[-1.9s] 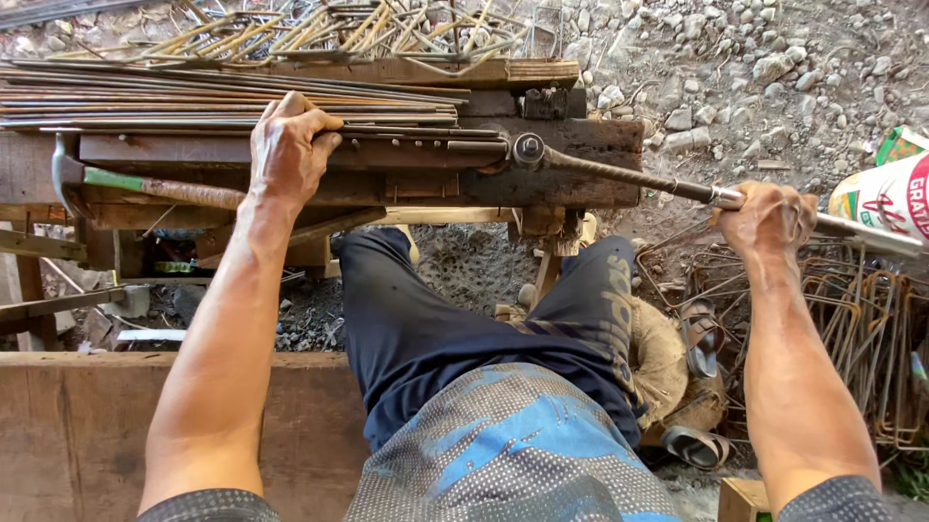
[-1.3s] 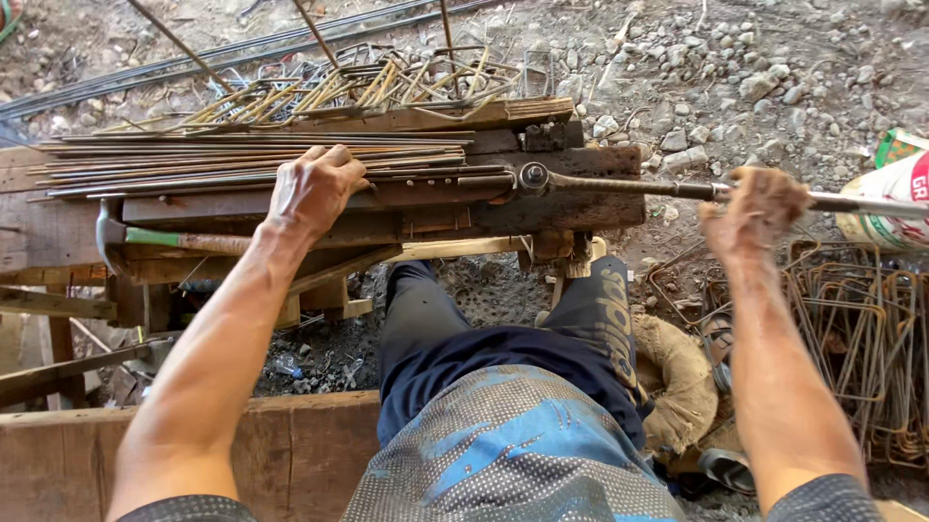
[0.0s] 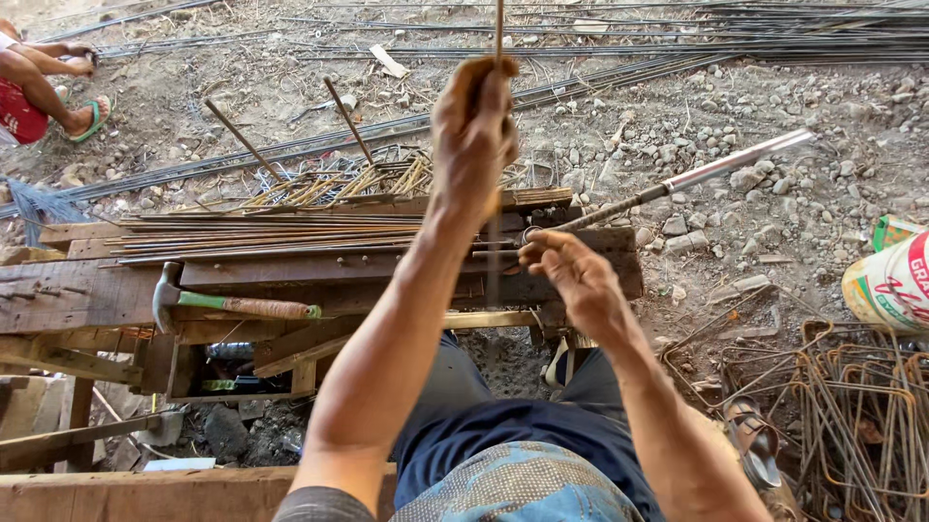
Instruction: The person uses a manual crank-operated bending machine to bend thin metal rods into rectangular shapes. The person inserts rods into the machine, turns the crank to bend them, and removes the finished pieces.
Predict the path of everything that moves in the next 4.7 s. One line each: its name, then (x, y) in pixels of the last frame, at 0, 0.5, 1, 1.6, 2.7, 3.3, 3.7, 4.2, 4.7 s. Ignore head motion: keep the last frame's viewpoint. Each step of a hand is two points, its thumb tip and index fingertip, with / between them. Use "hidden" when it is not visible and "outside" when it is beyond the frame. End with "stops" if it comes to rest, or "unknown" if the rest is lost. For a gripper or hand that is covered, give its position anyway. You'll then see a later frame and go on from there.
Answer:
long metal bending lever: (671, 186) (671, 186) (671, 186) (671, 186) (671, 186) (671, 186) (671, 186) (629, 161) (650, 170)
thin steel rod: (498, 130) (716, 238) (676, 265) (611, 251) (576, 248) (576, 247) (581, 246) (565, 246) (566, 249)
left hand: (501, 80)/(518, 75) (512, 287)/(514, 269) (377, 287)/(379, 277) (363, 275)/(367, 261) (400, 264)/(395, 251) (398, 267)/(397, 256) (398, 267)/(397, 258) (396, 277)/(397, 253) (393, 276)/(396, 255)
right hand: (545, 259)/(527, 242) (732, 289)/(732, 278) (712, 307)/(705, 297) (615, 255)/(617, 255) (599, 243)/(606, 248) (603, 243)/(608, 249) (610, 222)/(610, 216) (636, 187)/(613, 165) (653, 184)/(661, 180)

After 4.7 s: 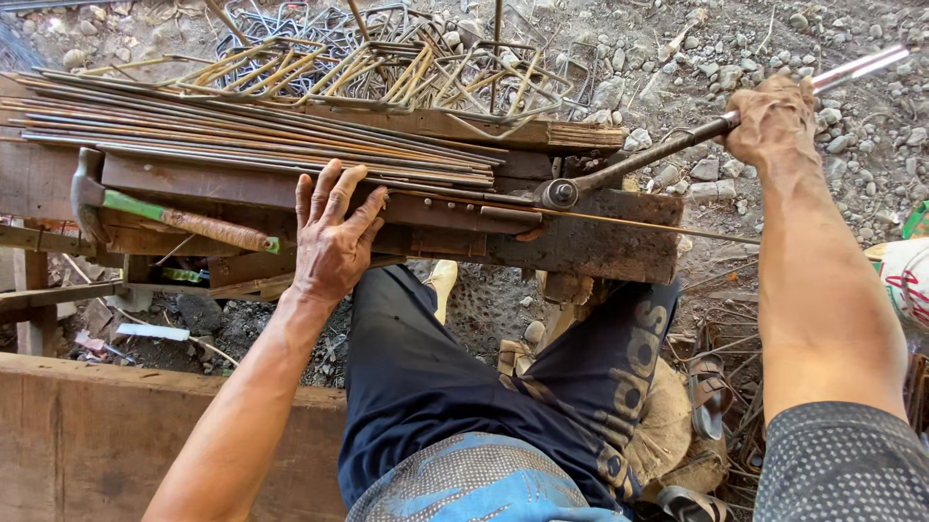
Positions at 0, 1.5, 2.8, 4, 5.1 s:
long metal bending lever: (732, 122) (763, 270) (738, 357) (760, 303) (757, 228)
thin steel rod: (602, 219) (562, 262) (518, 357) (557, 515) (533, 275)
left hand: (381, 215)/(387, 190) (417, 275)/(419, 259) outside outside (564, 461)/(557, 444)
right hand: (723, 133)/(734, 129) (722, 264)/(759, 277) (697, 329)/(735, 358) (717, 281)/(756, 306) (539, 379)/(520, 362)

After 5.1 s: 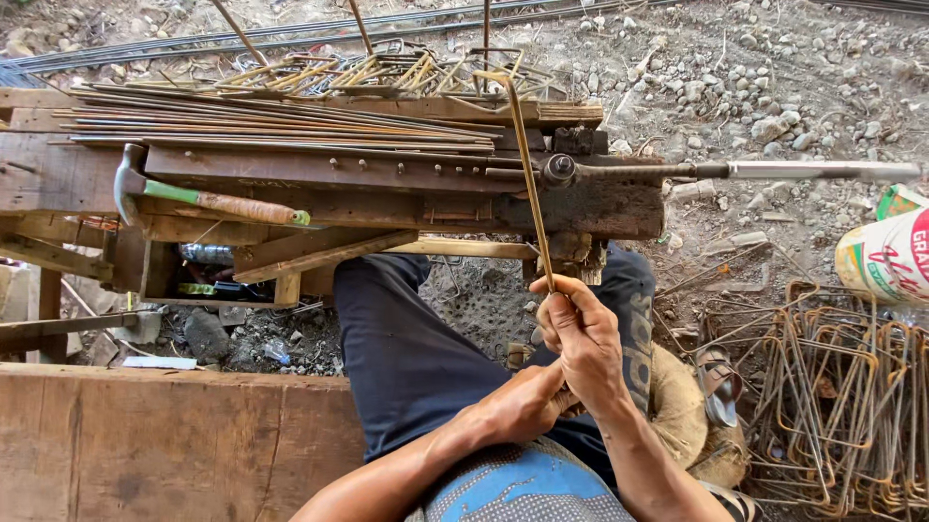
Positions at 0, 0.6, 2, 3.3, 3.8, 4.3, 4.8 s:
thin steel rod: (537, 218) (557, 199) (603, 143) (608, 155) (583, 176) (569, 167) (563, 169)
left hand: (582, 396)/(574, 384) (538, 317)/(554, 300) (485, 97)/(497, 131) (485, 236)/(501, 243) (475, 250)/(481, 232) (470, 244)/(473, 211) (464, 249)/(465, 211)
right hand: (552, 299)/(533, 290) (592, 279)/(570, 275) (704, 189)/(714, 203) (688, 184)/(689, 189) (633, 185)/(641, 197) (618, 175)/(631, 194) (611, 176)/(618, 191)

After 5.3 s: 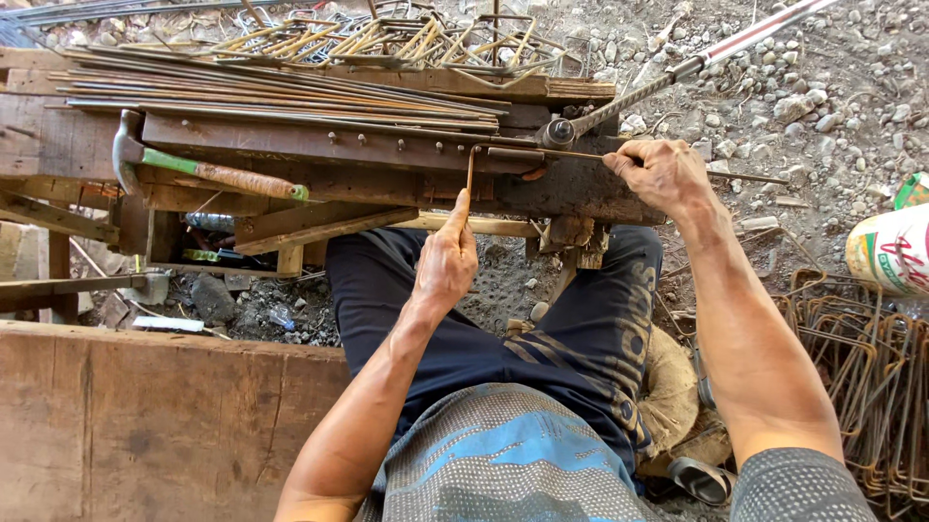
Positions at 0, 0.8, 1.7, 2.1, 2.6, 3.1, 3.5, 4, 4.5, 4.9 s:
long metal bending lever: (698, 62) (705, 56) (721, 86) (745, 138) (745, 242) (735, 277) (734, 280) (737, 276) (739, 266) (736, 263)
thin steel rod: (569, 154) (558, 153) (554, 156) (545, 155) (526, 157) (525, 162) (525, 163) (525, 166) (524, 162) (516, 163)
left hand: (465, 230)/(471, 193) (472, 232)/(465, 190) (460, 267)/(460, 203) (454, 266)/(460, 200) (472, 265)/(475, 248) (518, 360)/(535, 354) (525, 369)/(528, 370) (519, 377)/(530, 374) (524, 379)/(538, 370) (542, 386)/(554, 377)
right hand: (606, 154)/(614, 176) (685, 110)/(657, 68) (701, 115)/(712, 94) (713, 149)/(745, 151) (709, 237)/(741, 254) (696, 267)/(731, 284) (694, 272)/(726, 290) (698, 266)/(729, 281) (713, 261)/(734, 268) (662, 263)/(668, 228)

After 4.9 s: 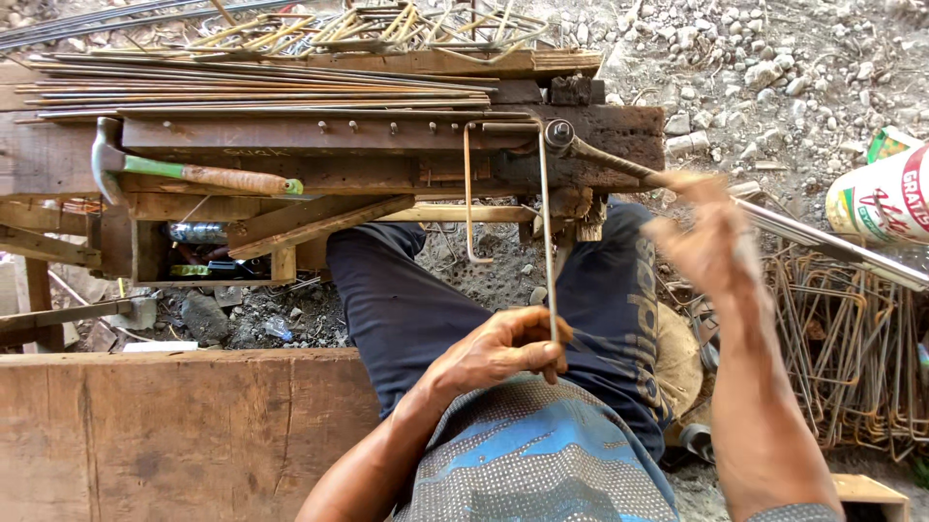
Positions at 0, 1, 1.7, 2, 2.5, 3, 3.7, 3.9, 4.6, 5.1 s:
long metal bending lever: (737, 206) outside outside outside outside outside outside outside (708, 2) (732, 10)
thin steel rod: (511, 130) (519, 92) (478, 60) (492, 142) (497, 161) (490, 160) (464, 160) (463, 164) (456, 173) (461, 162)
left hand: (559, 350)/(569, 342) outside/(479, 8) (399, 4)/(434, 28) (400, 146)/(399, 131) (423, 166)/(420, 140) (420, 163)/(414, 126) (395, 170)/(388, 135) (393, 167)/(383, 132) (391, 174)/(380, 138) (529, 205)/(523, 200)
right hand: (662, 220)/(664, 185) outside outside (683, 57)/(651, 65) (634, 117)/(615, 115) (623, 119)/(606, 119) (616, 120)/(609, 141) (643, 61)/(640, 54) (691, 67)/(700, 66) (688, 76)/(703, 71)

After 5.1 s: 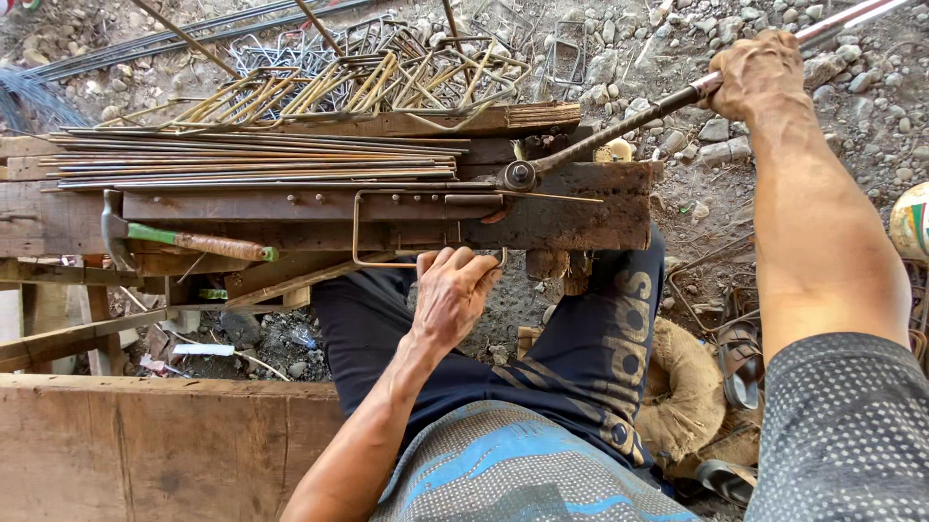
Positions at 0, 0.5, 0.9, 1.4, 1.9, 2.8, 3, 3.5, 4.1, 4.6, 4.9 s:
long metal bending lever: (707, 87) (736, 222) (723, 314) (766, 399) (772, 375) (786, 289) (794, 270) (724, 264) (717, 251) (712, 240) (713, 238)
left hand: (501, 273)/(497, 266) (498, 273)/(496, 268) (498, 272)/(496, 267) (496, 276)/(502, 270) (503, 262)/(505, 253) (505, 251)/(490, 259) (512, 257)/(497, 260) (495, 270)/(501, 256) (489, 283)/(487, 252) (393, 277)/(383, 199) (370, 264)/(391, 210)
right hand: (704, 105)/(723, 97) (731, 184)/(768, 205) (724, 262)/(752, 277) (722, 315)/(726, 309) (723, 299)/(724, 298) (735, 249)/(736, 253) (806, 251)/(800, 254) (743, 239)/(753, 251) (754, 230)/(753, 239) (748, 224)/(755, 227) (751, 222)/(758, 229)

